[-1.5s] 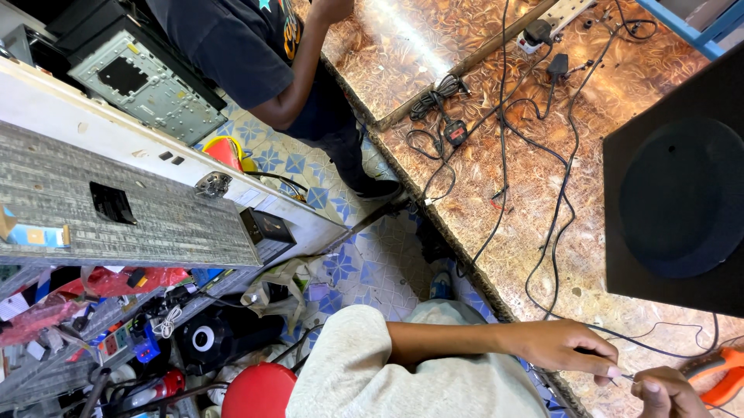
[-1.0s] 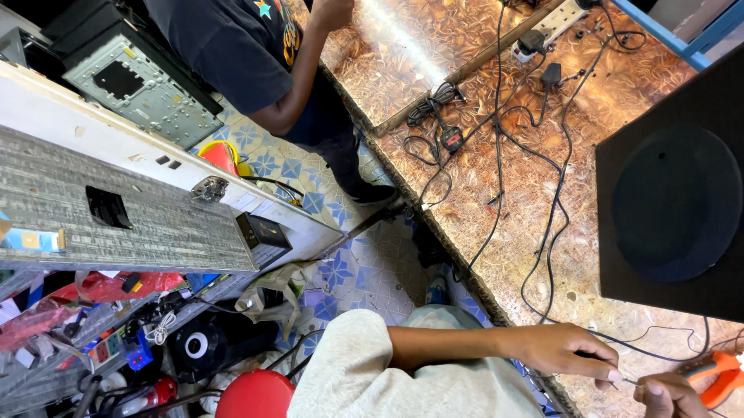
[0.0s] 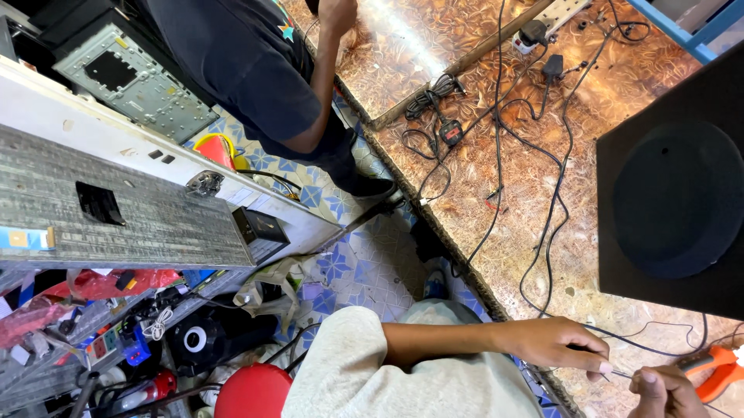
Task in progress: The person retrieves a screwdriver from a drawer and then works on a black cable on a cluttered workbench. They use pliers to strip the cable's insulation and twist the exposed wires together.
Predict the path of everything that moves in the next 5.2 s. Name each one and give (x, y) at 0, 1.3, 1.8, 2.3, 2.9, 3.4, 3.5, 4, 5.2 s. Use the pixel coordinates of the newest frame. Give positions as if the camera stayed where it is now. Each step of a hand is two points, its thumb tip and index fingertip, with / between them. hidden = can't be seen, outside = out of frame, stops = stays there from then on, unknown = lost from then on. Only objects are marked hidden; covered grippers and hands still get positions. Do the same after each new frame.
thin black speaker lead: (621, 374) (651, 358) (622, 333) (660, 363) (663, 347) (675, 352) (693, 355) (666, 349) (675, 367)
thin black wire length: hidden outside outside outside outside outside outside outside (722, 386)
left hand: (606, 363)/(594, 382) (550, 275)/(575, 271) (522, 197)/(520, 193) (611, 329)/(615, 339) (570, 223)/(573, 262) (619, 312)/(625, 327) (630, 325)/(639, 335) (616, 338)/(612, 328) (642, 337)/(634, 345)
right hand: (650, 370)/(640, 378) (544, 336)/(535, 335) (557, 338)/(552, 345) (553, 330)/(550, 330) (613, 406)/(620, 408) (702, 338)/(717, 347) (700, 324)/(720, 331) outside outside

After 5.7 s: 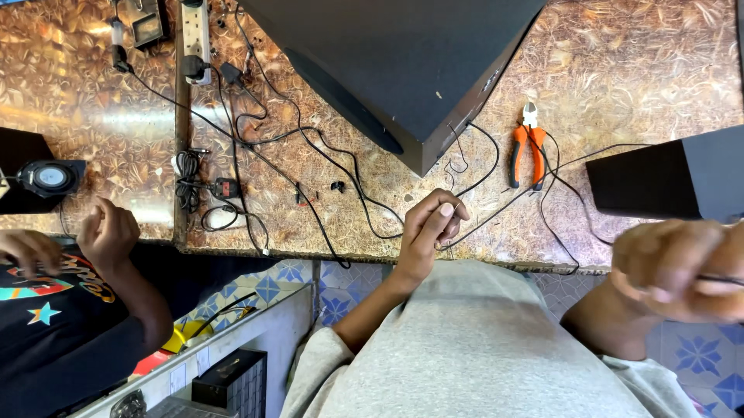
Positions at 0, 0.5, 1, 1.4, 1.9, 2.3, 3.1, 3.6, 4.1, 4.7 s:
thin black speaker lead: (494, 215) (466, 234) (460, 239) (467, 235) (473, 227) (478, 203) stops
thin black wire length: (553, 174) (502, 108) (501, 101) (502, 98) (502, 98) (505, 95) (509, 89) (538, 111) (549, 114) (548, 115)
left hand: (449, 206)/(467, 218) (458, 212)/(460, 199) (475, 220)/(476, 210) (468, 214)/(464, 206) (447, 207)/(463, 193) (472, 209)/(480, 193) (476, 214)/(480, 201) (471, 211)/(474, 201) (472, 215)/(473, 206) (475, 218)/(476, 210)
right hand: (674, 289)/(692, 286) (487, 228)/(491, 209) (482, 226)/(485, 208) (502, 206)/(503, 204) (501, 206)/(501, 206) (490, 203)/(493, 202) (485, 210)/(487, 204) (479, 209)/(480, 201) (477, 215)/(481, 209) (484, 212)/(489, 188)

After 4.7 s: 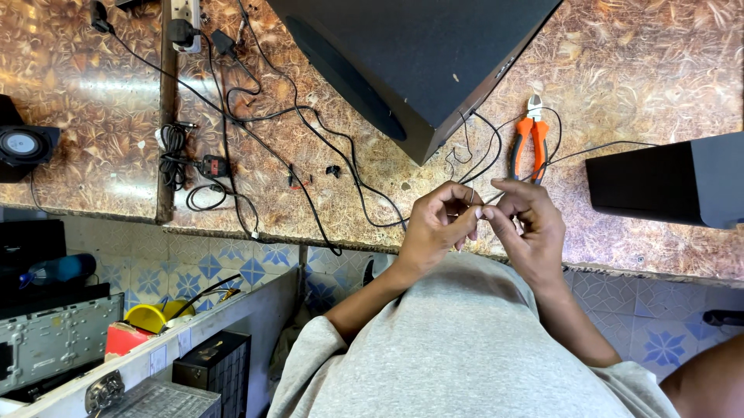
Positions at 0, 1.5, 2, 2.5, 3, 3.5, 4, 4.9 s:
thin black wire length: (556, 113) (555, 127) (555, 128) (554, 130) (556, 130) (560, 131) (557, 132) (560, 137)
right hand: (488, 209)/(496, 185) (501, 211)/(499, 214) (486, 218)/(487, 211) (486, 216)/(486, 215) (491, 221)/(489, 218) (498, 213)/(492, 236) (486, 220)/(483, 212) (490, 217)/(495, 235)

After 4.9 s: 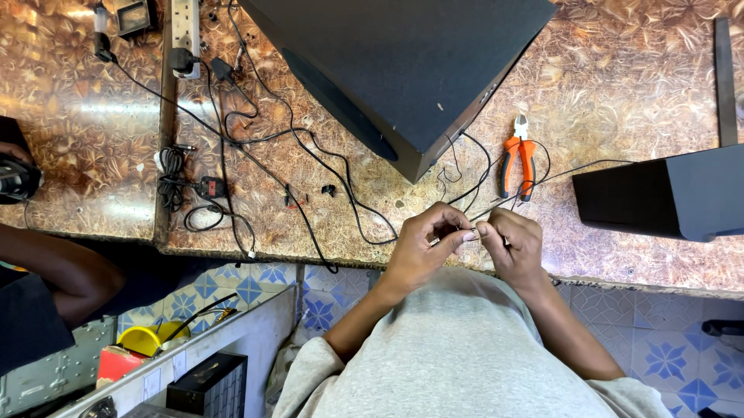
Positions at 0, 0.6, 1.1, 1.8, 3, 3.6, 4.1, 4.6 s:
thin black wire length: (544, 147) (547, 148) (510, 156) (500, 159) (501, 158) (497, 161) (499, 157) (507, 151)
right hand: (481, 225)/(487, 244) (477, 233)/(476, 231) (492, 234)/(499, 228) (489, 224)/(492, 217) (493, 226)/(497, 217) (488, 228)/(491, 215) (503, 229)/(501, 227) (480, 229)/(484, 223)

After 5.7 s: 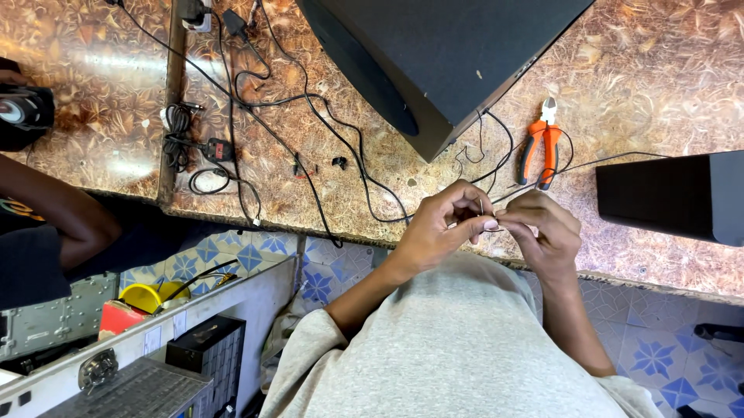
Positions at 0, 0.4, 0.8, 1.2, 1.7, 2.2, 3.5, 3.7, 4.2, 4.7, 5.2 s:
thin black wire length: (570, 139) (567, 143) (563, 143) (563, 143) (557, 142) (547, 147) (537, 145) (532, 149) (526, 154) (533, 152) (527, 155)
left hand: (493, 223)/(493, 206) (491, 226)/(492, 206) (484, 222)/(486, 202) (484, 218)/(485, 201) (485, 208)/(488, 193) (493, 218)/(501, 220) (490, 212)/(485, 210) (488, 222)/(482, 223) (479, 239)/(473, 245) (488, 228)/(485, 228) (485, 230)/(486, 230)
right hand: (500, 221)/(501, 217) (505, 216)/(504, 220) (522, 206)/(516, 201) (497, 207)/(498, 203) (496, 201)/(502, 197) (507, 212)/(510, 202) (502, 207)/(506, 197) (504, 208)/(511, 199) (516, 207)/(514, 206) (529, 214)/(525, 211) (516, 203)/(514, 204)

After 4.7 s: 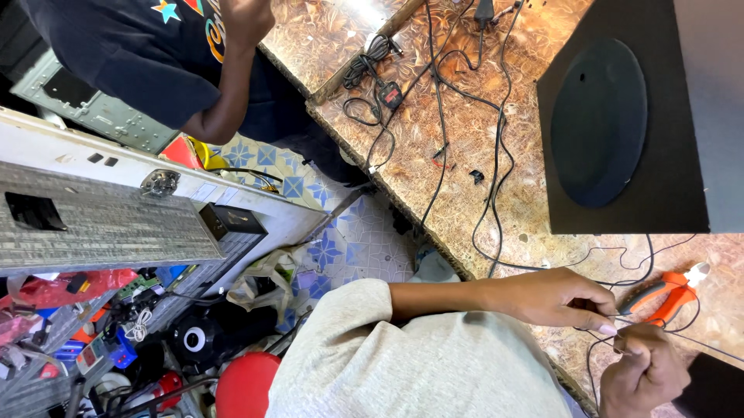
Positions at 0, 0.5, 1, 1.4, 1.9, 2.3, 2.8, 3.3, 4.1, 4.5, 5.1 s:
thin black speaker lead: (623, 320) (625, 321) (623, 322) (619, 318) (614, 291) (607, 289) (608, 293) (624, 303) (616, 297) (617, 295) (608, 302)
thin black wire length: (697, 302) (691, 300) (695, 305) (705, 315) (717, 306) outside outside outside outside outside (735, 295)
left hand: (610, 331)/(596, 329) (611, 331)/(599, 331) (607, 329)/(600, 328) (613, 328)/(604, 329) (619, 297)/(609, 296) (616, 285)/(610, 279) (622, 286)/(616, 270) (609, 313)/(636, 295) (616, 289)/(626, 286) (617, 292)/(628, 289) (611, 299)/(616, 297)
right hand: (639, 347)/(625, 340) (628, 328)/(626, 327) (631, 327)/(619, 337) (626, 319)/(610, 346) (611, 294)/(584, 317) (632, 303)/(591, 303) (603, 300)/(606, 293) (639, 304)/(639, 301) (615, 302)/(622, 301) (611, 301)/(617, 300) (614, 309)/(645, 295)

